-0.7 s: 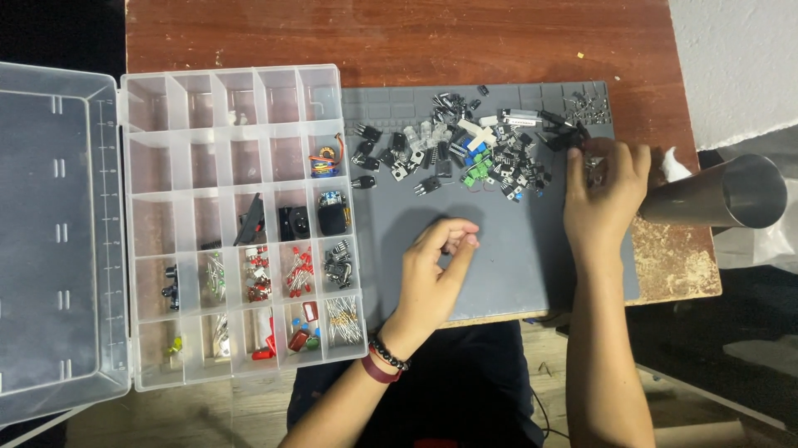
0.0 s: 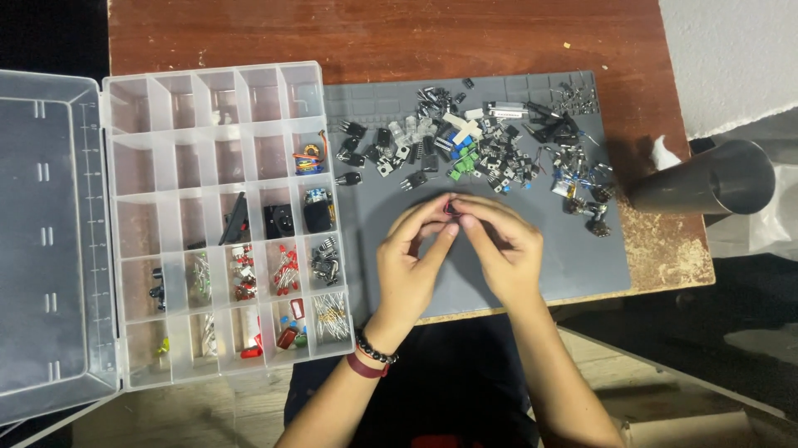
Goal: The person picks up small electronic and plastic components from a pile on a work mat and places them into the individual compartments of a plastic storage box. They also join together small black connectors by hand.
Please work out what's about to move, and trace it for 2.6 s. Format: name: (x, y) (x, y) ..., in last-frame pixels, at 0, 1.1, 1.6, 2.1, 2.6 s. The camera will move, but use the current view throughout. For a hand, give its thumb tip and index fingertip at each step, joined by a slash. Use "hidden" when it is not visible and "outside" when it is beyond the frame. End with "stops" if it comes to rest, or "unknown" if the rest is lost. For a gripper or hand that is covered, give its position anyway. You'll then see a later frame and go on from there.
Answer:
left hand: (455, 226)/(446, 193) (425, 217)/(441, 228) (436, 215)/(442, 209) (430, 214)/(439, 204) (456, 223)/(454, 214)
right hand: (458, 215)/(453, 206) (454, 222)/(460, 212) (485, 203)/(492, 183) (449, 217)/(452, 204) (467, 213)/(460, 215)

